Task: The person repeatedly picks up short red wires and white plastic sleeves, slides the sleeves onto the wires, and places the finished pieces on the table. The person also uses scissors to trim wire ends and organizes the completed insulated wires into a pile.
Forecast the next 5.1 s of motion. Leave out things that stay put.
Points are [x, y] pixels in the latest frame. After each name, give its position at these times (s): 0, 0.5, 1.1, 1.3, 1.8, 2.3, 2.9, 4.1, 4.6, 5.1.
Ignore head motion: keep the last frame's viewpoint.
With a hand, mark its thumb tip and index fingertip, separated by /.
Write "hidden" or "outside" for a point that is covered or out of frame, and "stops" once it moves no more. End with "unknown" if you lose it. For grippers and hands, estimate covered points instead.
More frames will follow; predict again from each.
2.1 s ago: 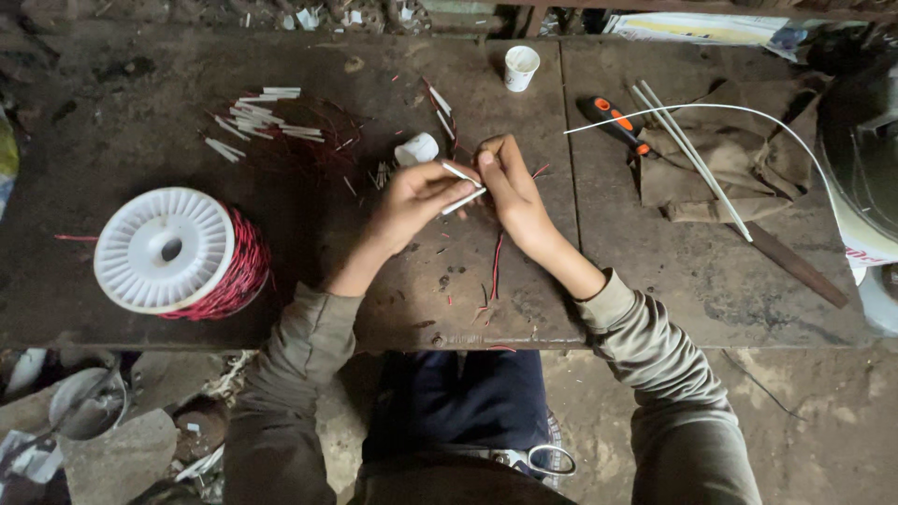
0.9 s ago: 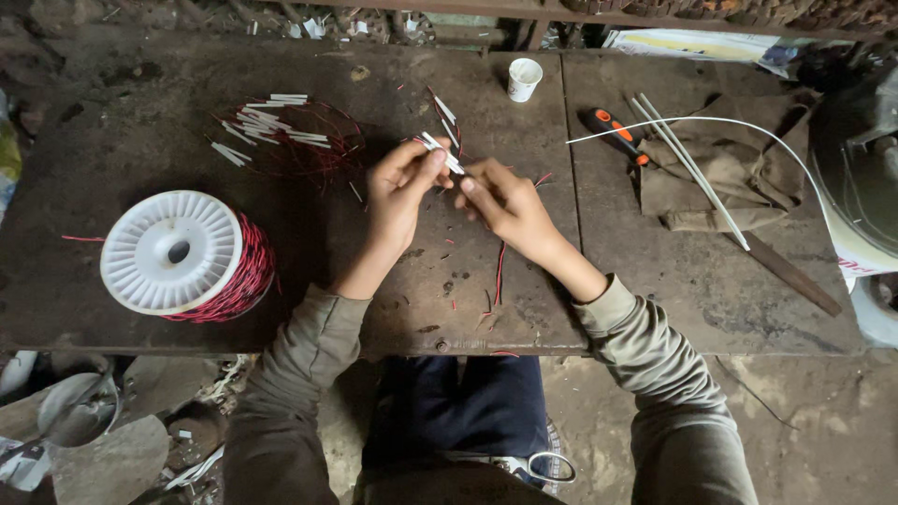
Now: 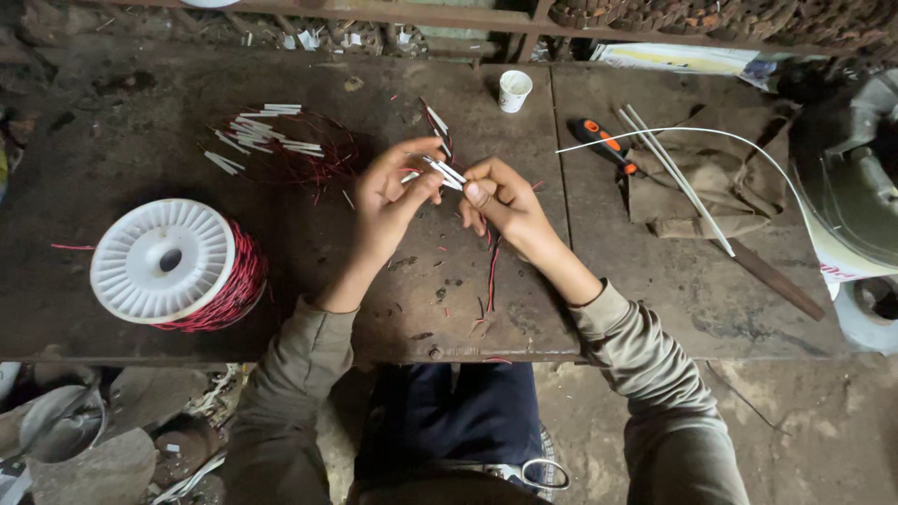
red and black twisted wire with white sleeves: [462, 185] [580, 298] [570, 372] [559, 366] [579, 366] [561, 189] [551, 179] [558, 334] [539, 247] [559, 287]
left hand: [437, 179]/[438, 151] [510, 320]/[531, 314] [508, 427]/[525, 419] [513, 425]/[530, 426] [532, 413]/[545, 435] [556, 190]/[569, 173] [542, 257]/[524, 214] [494, 403]/[517, 410] [546, 369]/[593, 364] [533, 391]/[558, 380]
right hand: [471, 188]/[464, 187] [574, 276]/[586, 261] [574, 387]/[607, 370] [573, 379]/[590, 358] [585, 347]/[579, 315] [577, 183]/[596, 174] [572, 195]/[585, 182] [564, 328]/[559, 331] [549, 259]/[558, 246] [571, 293]/[570, 275]

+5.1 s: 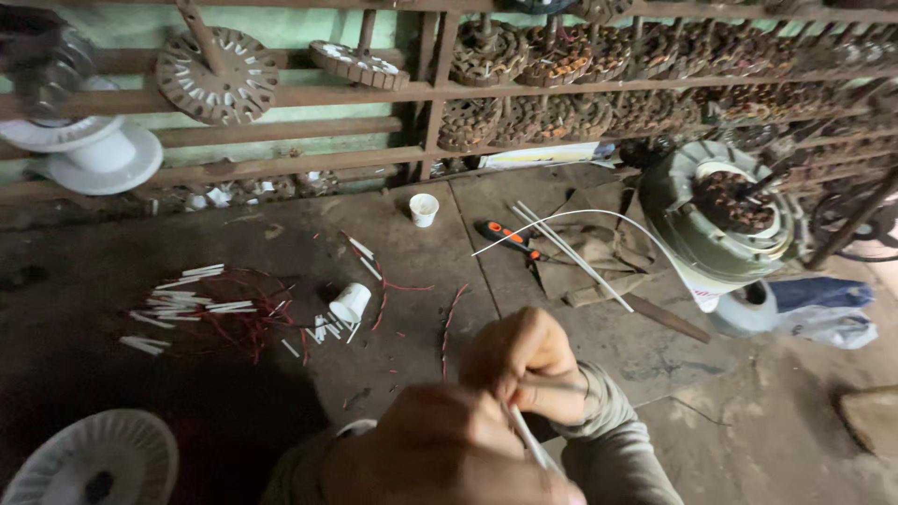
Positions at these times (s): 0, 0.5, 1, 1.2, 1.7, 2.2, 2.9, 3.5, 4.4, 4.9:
red and black twisted wire with white sleeves: [514, 405] [525, 449] [512, 450] [498, 393] [482, 273] [460, 301] [466, 302] [471, 305] [499, 302] [508, 306]
left hand: outside/[541, 504] outside outside [511, 480]/[528, 470] [446, 311]/[444, 284] [426, 302]/[431, 285] [447, 307]/[441, 282] [453, 304]/[456, 287] [454, 298]/[469, 279] [461, 299]/[474, 287]
right hand: [522, 400]/[515, 380] [532, 436]/[520, 437] [522, 428]/[513, 432] [506, 368]/[508, 360] [478, 287]/[489, 273] [467, 302]/[480, 295] [472, 305]/[485, 292] [476, 313]/[483, 296] [496, 304]/[510, 293] [489, 308]/[498, 292]

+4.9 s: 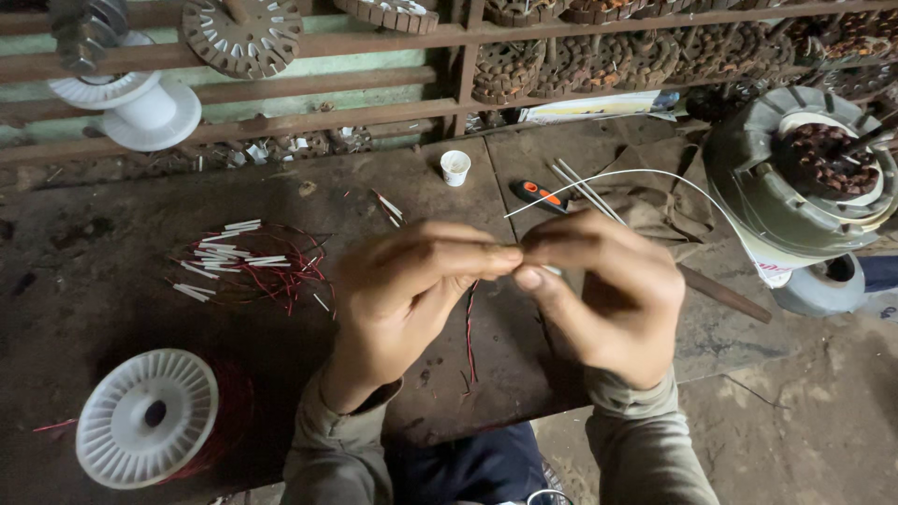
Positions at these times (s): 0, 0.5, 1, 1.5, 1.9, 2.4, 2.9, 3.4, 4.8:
red and black twisted wire with white sleeves: [544, 269] [515, 261] [516, 263] [632, 336] [670, 385] outside [702, 450] [613, 495] [571, 462]
left hand: [492, 260]/[505, 247] [502, 267]/[502, 239] [496, 257]/[505, 244] [577, 320]/[605, 288] [643, 402]/[638, 390] [613, 488]/[620, 459] [595, 477]/[599, 487] [596, 504]/[599, 494] [528, 455]/[525, 463]
right hand: [525, 271]/[536, 253] [525, 273]/[527, 254] [529, 263]/[534, 245] [612, 313]/[610, 301] [671, 421]/[675, 404] [629, 471]/[619, 465] [622, 489]/[622, 489] [613, 497]/[609, 487] [572, 480]/[555, 458]

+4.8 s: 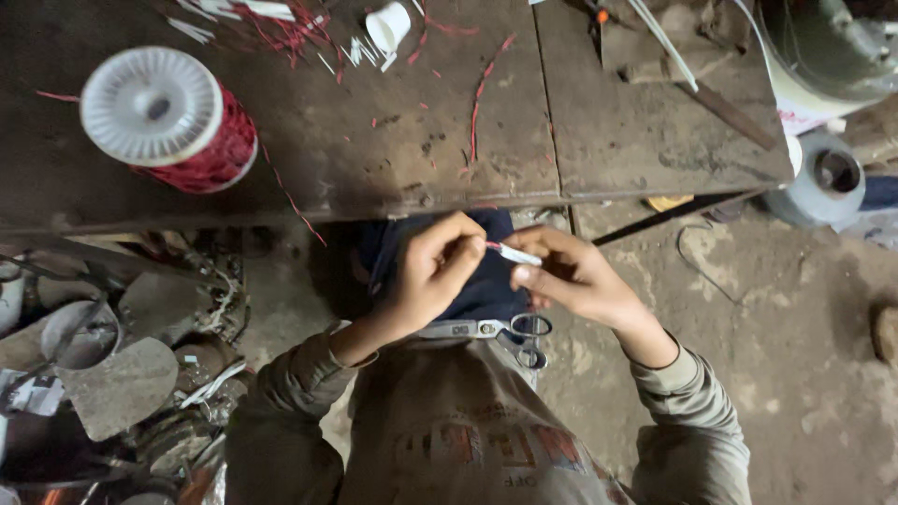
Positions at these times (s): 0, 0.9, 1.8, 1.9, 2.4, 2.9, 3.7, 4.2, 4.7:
red and black twisted wire with white sleeves: [522, 257] outside outside outside outside hidden hidden hidden hidden
red and black twisted wire with white sleeves: [425, 20] [412, 4] outside outside outside hidden hidden hidden hidden
bundle of red wires with white sleeves: [267, 17] [267, 17] [267, 17] [267, 17] [267, 17] outside [262, 16] [270, 18] [268, 22]
left hand: [481, 241]/[476, 250] outside outside outside [359, 9]/[363, 7] [473, 110]/[471, 94] [490, 120]/[486, 113] [484, 119]/[479, 114] [481, 108]/[485, 88]
right hand: [518, 272]/[507, 255] [426, 10]/[446, 5] [407, 3]/outside [399, 7]/[410, 1] outside [264, 24]/outside [289, 28]/[287, 6] outside [278, 56]/outside

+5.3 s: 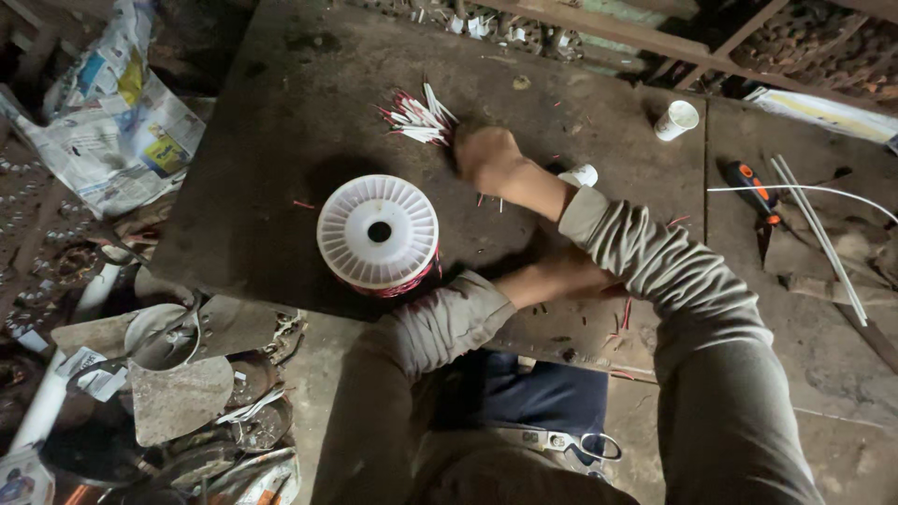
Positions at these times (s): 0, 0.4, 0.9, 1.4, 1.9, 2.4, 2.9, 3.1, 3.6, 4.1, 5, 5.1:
bundle of red wires with white sleeves: [446, 130] [443, 136] [450, 128] [455, 131] [459, 113] [480, 96] [793, 192] [864, 273] [755, 302] [780, 319] stops
white paper cup: [579, 177] [579, 177] [579, 177] [579, 177] [579, 177] [579, 177] [579, 177] [579, 177] [579, 177] [579, 177] [598, 213] [602, 211]
handful of short white sleeve pieces: [540, 198] [540, 198] [540, 198] [540, 198] [540, 198] [540, 198] [540, 198] [540, 198] [550, 208] [552, 219] [551, 203] [552, 202]
left hand: [635, 287]/[644, 261] [644, 285]/[657, 263] [653, 273]/[635, 276] [654, 277]/[641, 267] [657, 281]/[646, 269] [648, 285]/[630, 275] [617, 249]/[604, 247] [529, 179]/[526, 175] [548, 218]/[536, 199] [561, 224]/[552, 208] [541, 205]/[538, 199] [547, 207]/[543, 199]
right hand: [469, 159]/[470, 143] [470, 158]/[473, 132] [460, 138]/[472, 142] [479, 155]/[481, 142] [477, 115]/[479, 127] [497, 96]/[523, 113] [778, 188]/[746, 192] [849, 286]/[821, 261] [737, 313]/[752, 310] [652, 279]/[676, 230] [582, 233]/[608, 192] [584, 234]/[611, 192]

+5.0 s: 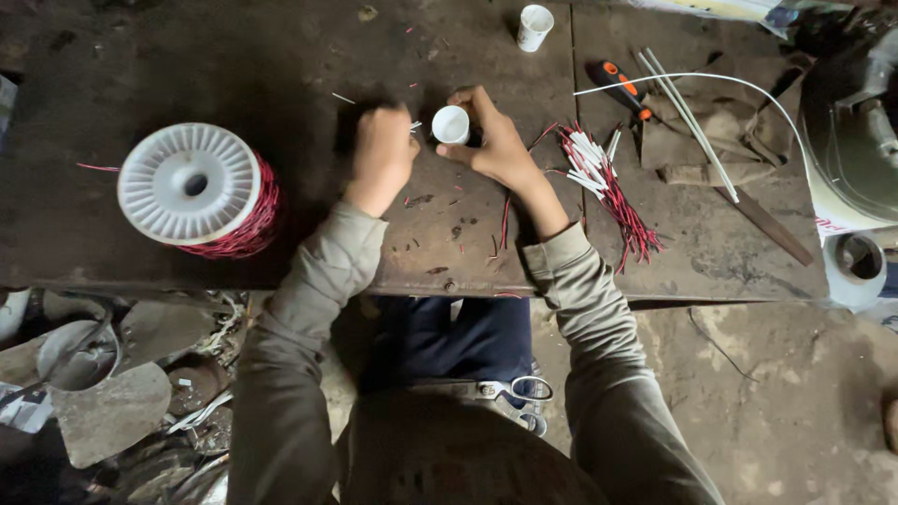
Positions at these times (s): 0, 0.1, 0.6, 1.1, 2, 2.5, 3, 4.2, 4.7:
white paper cup: [452, 126] [455, 123] [466, 122] [472, 118] [469, 116] [471, 118] [479, 123] [456, 105] [456, 105]
handful of short white sleeve pieces: [413, 128] [408, 124] [464, 114] hidden hidden hidden hidden hidden hidden
few short white sleeve pieces: hidden hidden hidden [406, 135] [430, 122] [437, 103] [475, 107] hidden hidden
loose end of red and black spool wire: hidden hidden hidden hidden hidden hidden hidden [291, 262] [270, 268]
left hand: [408, 133]/[402, 127] [410, 132]/[403, 125] [462, 109]/[463, 101] [394, 160]/[385, 158] [426, 125]/[423, 126] [437, 116]/[427, 112] [478, 100]/[478, 93] [314, 324]/[333, 317] [255, 364]/[258, 346]
right hand: [440, 150]/[454, 102] [441, 150]/[456, 102] [447, 147]/[459, 101] [455, 144]/[468, 95] [461, 144]/[469, 93] [462, 145]/[471, 99] [463, 148]/[476, 99] [376, 100]/[396, 84] [383, 95]/[380, 38]

